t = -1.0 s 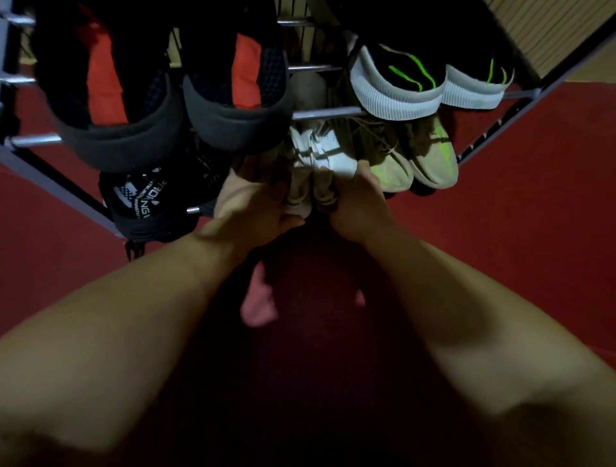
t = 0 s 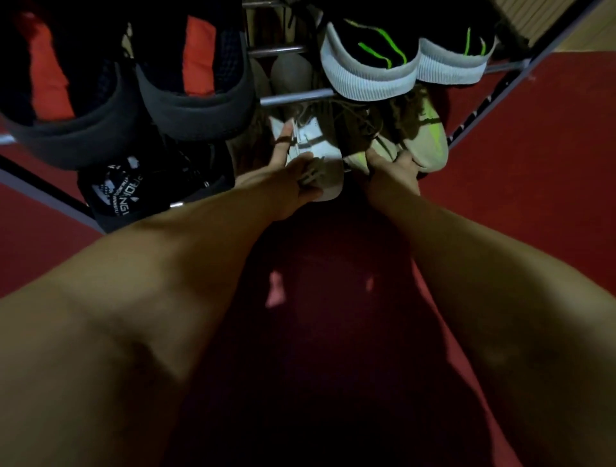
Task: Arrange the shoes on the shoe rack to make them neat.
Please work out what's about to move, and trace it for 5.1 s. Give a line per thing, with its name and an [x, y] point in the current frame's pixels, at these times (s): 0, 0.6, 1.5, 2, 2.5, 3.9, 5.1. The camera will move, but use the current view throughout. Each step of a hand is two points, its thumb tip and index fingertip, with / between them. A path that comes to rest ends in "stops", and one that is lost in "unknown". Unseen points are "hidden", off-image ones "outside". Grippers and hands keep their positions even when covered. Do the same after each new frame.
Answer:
beige sneaker with lime stripe: [370, 143] [377, 177] [415, 258] [429, 245] [447, 307] [447, 307] [445, 275]
beige sneaker with lime stripe: [421, 130] [421, 130] [421, 130] [421, 130] [421, 130] [427, 201] [344, 258]
left hand: [319, 190]/[313, 147] [319, 186]/[303, 153] [319, 187]/[313, 157] [321, 186]/[312, 155] [319, 187]/[312, 154] [320, 214]/[299, 140] [328, 333]/[337, 270]
right hand: [354, 169]/[373, 148] [388, 217]/[393, 199] [415, 282]/[443, 242] [403, 275]/[375, 242] [395, 194]/[430, 158] [416, 226]/[461, 195] [404, 330]/[436, 282]

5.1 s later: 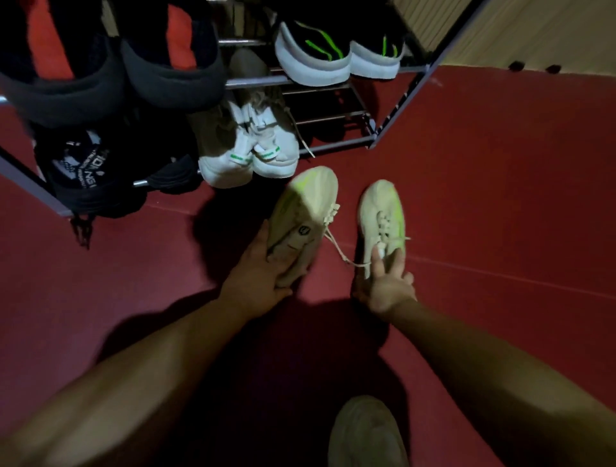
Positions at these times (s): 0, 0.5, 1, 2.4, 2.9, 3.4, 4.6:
beige sneaker with lime stripe: [382, 234] [367, 218] [386, 208] [372, 120] stops
beige sneaker with lime stripe: [301, 223] [321, 224] [348, 210] [349, 126] [339, 120] [343, 121] [338, 119]
left hand: [292, 291]/[296, 236] [326, 299]/[319, 239] [354, 274]/[345, 239] [344, 174]/[337, 133] [330, 132]/[326, 139] [343, 157]/[331, 125] [268, 145]/[271, 120]
right hand: [353, 283]/[376, 242] [347, 280]/[361, 227] [370, 269]/[376, 232] [364, 159]/[384, 139] [366, 146]/[379, 135] [362, 150]/[386, 135] [287, 173]/[301, 135]

